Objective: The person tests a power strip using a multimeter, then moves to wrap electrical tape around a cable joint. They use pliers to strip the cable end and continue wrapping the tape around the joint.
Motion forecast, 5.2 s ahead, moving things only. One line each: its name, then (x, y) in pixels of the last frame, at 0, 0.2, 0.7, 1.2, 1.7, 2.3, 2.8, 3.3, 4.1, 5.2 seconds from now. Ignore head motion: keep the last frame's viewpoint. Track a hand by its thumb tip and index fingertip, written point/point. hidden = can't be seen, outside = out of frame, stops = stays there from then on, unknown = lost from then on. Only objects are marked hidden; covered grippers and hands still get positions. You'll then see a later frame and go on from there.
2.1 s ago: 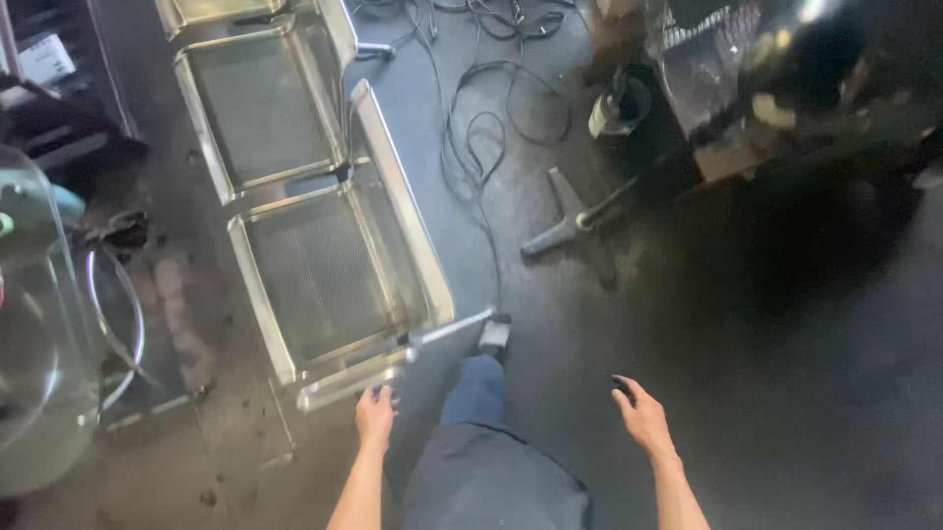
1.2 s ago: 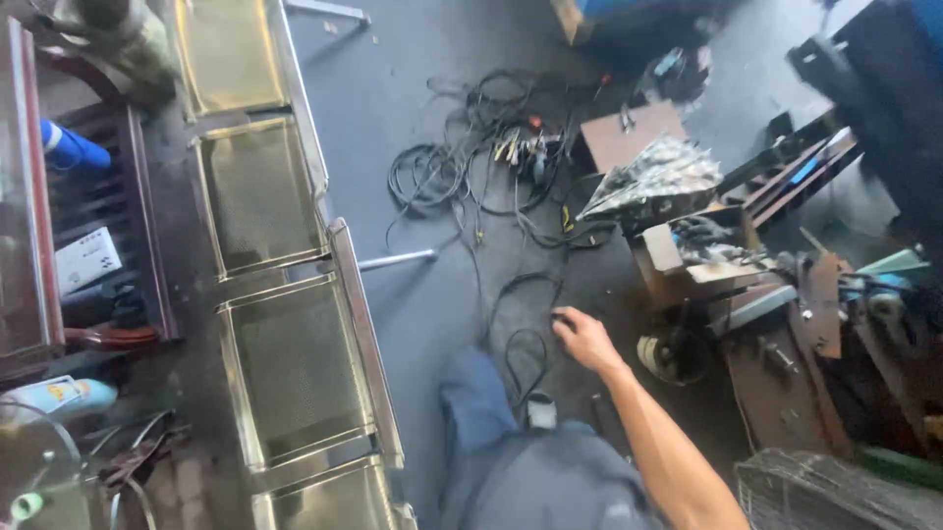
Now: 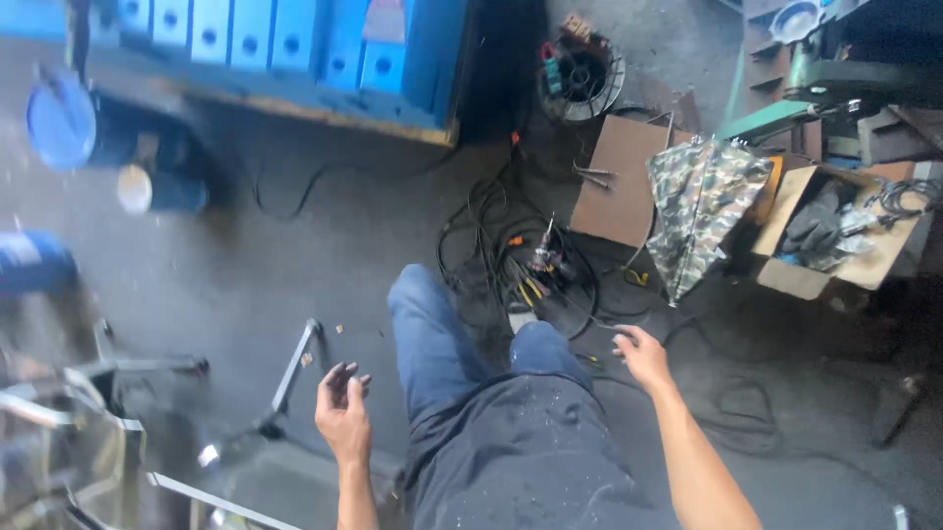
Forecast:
white power strip: hidden outside outside outside outside (516, 41) (524, 146) (534, 132) (534, 120) (534, 120)
dark multimeter test probe: (595, 171) (595, 171) (595, 171) (595, 171) (595, 171) (595, 171) (595, 171) (595, 171) (555, 143) (550, 128)
dark multimeter test probe: (594, 181) (594, 181) (594, 181) (594, 181) (594, 181) (594, 181) (594, 181) (594, 181) (551, 149) (512, 119)
left hand: (352, 377)/(343, 361) (353, 204)/(353, 189) (398, 80)/(402, 65) (486, 87)/(480, 80) (507, 1)/outside (512, 29)/(515, 26) (521, 130)/(524, 130) (528, 119)/(528, 116) (519, 129)/(535, 117) (516, 122)/(517, 118)
right hand: (616, 338)/(613, 327) (591, 314)/(595, 309) (531, 193)/(536, 188) (544, 164)/(546, 161) (552, 214)/(558, 206) (547, 186)/(552, 177) (533, 167)/(535, 162) (573, 173)/(587, 158) (560, 145)/(563, 145) (544, 125)/(546, 125)

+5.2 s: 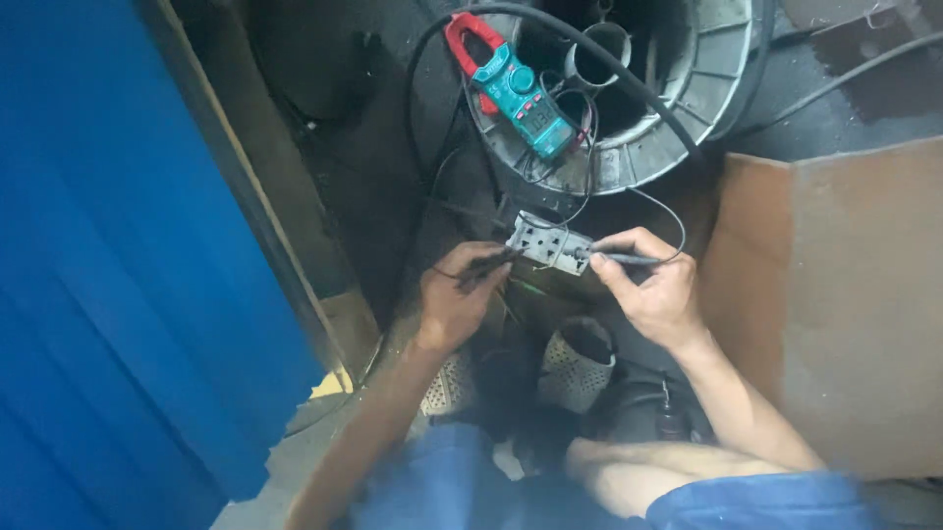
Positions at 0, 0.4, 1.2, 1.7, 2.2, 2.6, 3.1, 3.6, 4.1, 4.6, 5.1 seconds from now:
white power strip: (550, 243) (543, 234) (530, 228) (533, 228) (533, 234) (538, 243) (535, 243) (538, 245) (538, 247) (540, 252) (547, 256)
dark multimeter test probe: (622, 258) (588, 236) (539, 225) (544, 221) (546, 228) (545, 233) hidden hidden hidden hidden hidden
dark multimeter test probe: (489, 265) (498, 257) (490, 242) (519, 253) (520, 255) hidden hidden hidden hidden hidden hidden
left hand: (503, 265)/(499, 252) (510, 265)/(509, 247) (511, 241)/(506, 230) (524, 263)/(526, 244) (527, 264)/(524, 248) (523, 261)/(521, 248) (521, 272)/(522, 249) (519, 273)/(522, 249) (519, 278)/(520, 254) (524, 272)/(523, 247) (531, 277)/(529, 249)
right hand: (597, 255)/(600, 243) (565, 237)/(569, 223) (540, 233)/(542, 216) (541, 234)/(547, 218) (541, 240)/(549, 222) (541, 241)/(548, 229) (551, 252)/(551, 247) (552, 255)/(548, 247) (556, 254)/(546, 246) (555, 245)/(550, 239) (565, 240)/(556, 231)

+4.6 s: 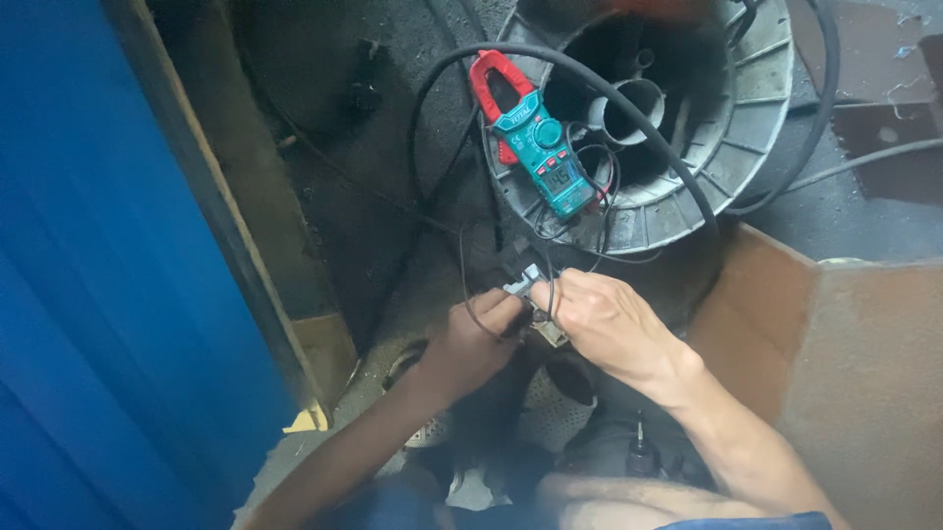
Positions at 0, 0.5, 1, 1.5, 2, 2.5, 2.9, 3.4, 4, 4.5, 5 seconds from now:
white power strip: (536, 302) (542, 304) (545, 303) (545, 303) (545, 303) (545, 303) (554, 310) (520, 322) (538, 334) (534, 339) (531, 340)
dark multimeter test probe: hidden hidden hidden (641, 416) (601, 423) (636, 348) (629, 346) (604, 368) (607, 367) (602, 367) (599, 361)
dark multimeter test probe: hidden hidden (534, 340) (641, 441) (613, 441) (630, 362) (630, 365) (609, 387) (613, 384) (606, 384) (603, 377)
left hand: (521, 330)/(524, 307) (528, 335)/(530, 308) (534, 363)/(558, 342) (597, 455)/(599, 417) (568, 441)/(567, 439) (495, 307)/(481, 279) (504, 299)/(479, 263) (475, 369)/(447, 331) (495, 376)/(474, 346) (492, 377)/(477, 347) (491, 381)/(471, 353)
right hand: (559, 310)/(554, 306) (568, 304)/(560, 296) (586, 348)/(575, 320) (641, 433)/(644, 422) (606, 423)/(599, 411) (616, 349)/(624, 342) (613, 333)/(628, 336) (603, 367)/(605, 363) (583, 359)/(592, 353) (572, 356)/(579, 351) (577, 353)/(574, 350)

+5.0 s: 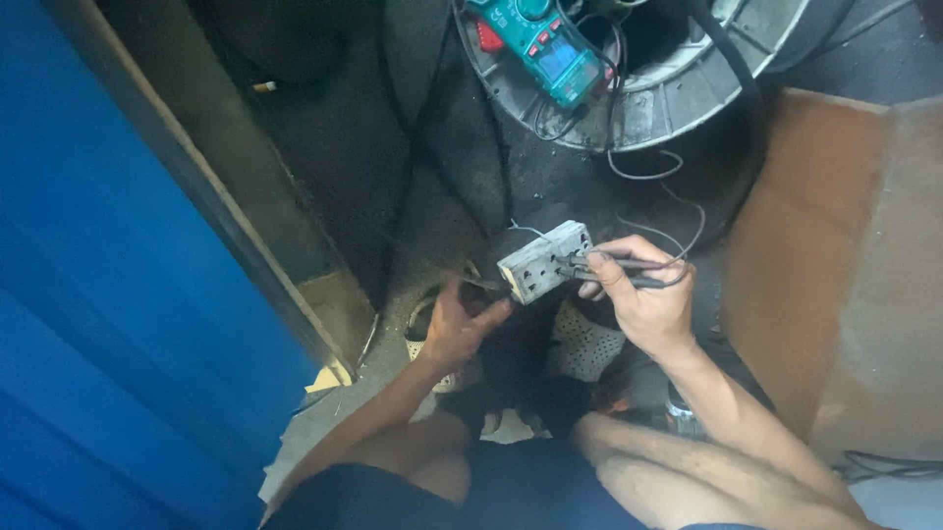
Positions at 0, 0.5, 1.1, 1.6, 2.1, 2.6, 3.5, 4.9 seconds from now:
dark multimeter test probe: (619, 262) (618, 266) (618, 264) (620, 263) (576, 287) (574, 289) (620, 292) (634, 267)
left hand: (507, 308)/(485, 284) (501, 307)/(469, 281) (501, 306)/(475, 277) (502, 306)/(465, 270) (508, 310)/(468, 280) (510, 311)/(469, 286) (507, 315)/(470, 276) (506, 316)/(465, 287)
right hand: (593, 257)/(589, 257) (593, 259)/(587, 262) (590, 256)/(584, 261) (588, 259)/(585, 264) (558, 291)/(564, 276) (564, 296)/(570, 278) (590, 280)/(592, 270) (605, 260)/(612, 249)

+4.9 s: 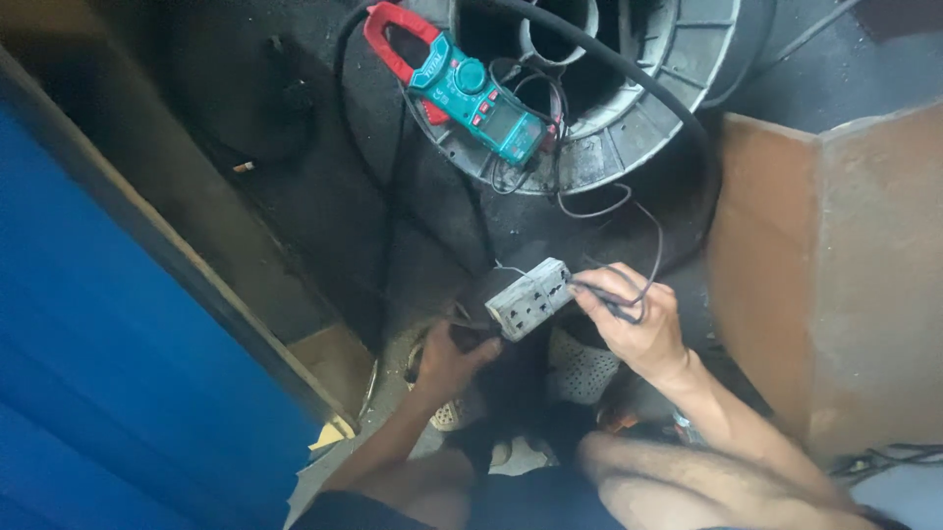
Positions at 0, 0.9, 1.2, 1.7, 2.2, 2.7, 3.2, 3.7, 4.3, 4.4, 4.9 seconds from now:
dark multimeter test probe: (604, 294) (587, 301) (586, 301) (613, 279) (619, 281) (616, 284) (615, 285) (641, 295) (616, 311) (611, 316) (605, 312)
dark multimeter test probe: (610, 308) hidden hidden (619, 294) (623, 295) (620, 299) (620, 300) (643, 314) (622, 330) (617, 332) (611, 328)
left hand: (498, 346)/(457, 321) (496, 340)/(460, 318) (500, 342)/(458, 313) (498, 343)/(456, 308) (500, 341)/(455, 306) (496, 343)/(454, 307) (494, 341)/(446, 309) (489, 340)/(464, 310) (499, 348)/(477, 325) stops
right hand: (576, 291)/(581, 280) (568, 301)/(573, 284) (569, 300)/(573, 282) (586, 284)/(584, 273) (589, 281)/(583, 274) (587, 284)/(582, 277) (584, 288)/(581, 283) (622, 292)/(614, 288) (583, 312)/(583, 307) (580, 314)/(580, 309) (578, 311)/(574, 305)

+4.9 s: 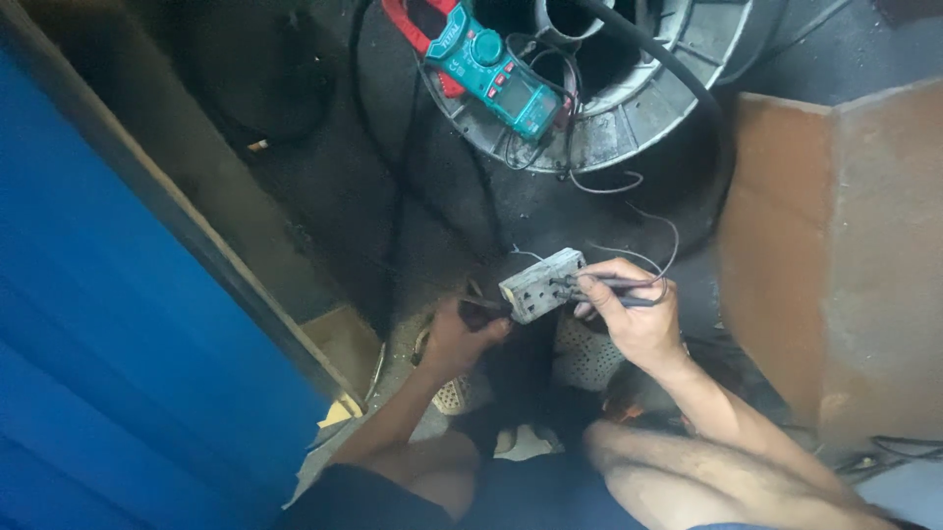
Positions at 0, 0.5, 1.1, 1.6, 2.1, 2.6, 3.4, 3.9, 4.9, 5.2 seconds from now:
teal and red clamp multimeter: (476, 59) (476, 59) (476, 59) (476, 59) (476, 59) (476, 59) (438, 150) (330, 168) (571, 222) (551, 223)
left hand: (505, 327)/(481, 307) (507, 327)/(481, 302) (504, 323)/(475, 297) (502, 318)/(468, 284) (494, 323)/(478, 303) (425, 94)/(404, 77) (364, 142)/(354, 99) (332, 257)/(265, 164) (537, 335)/(552, 219) (472, 330)/(544, 223)

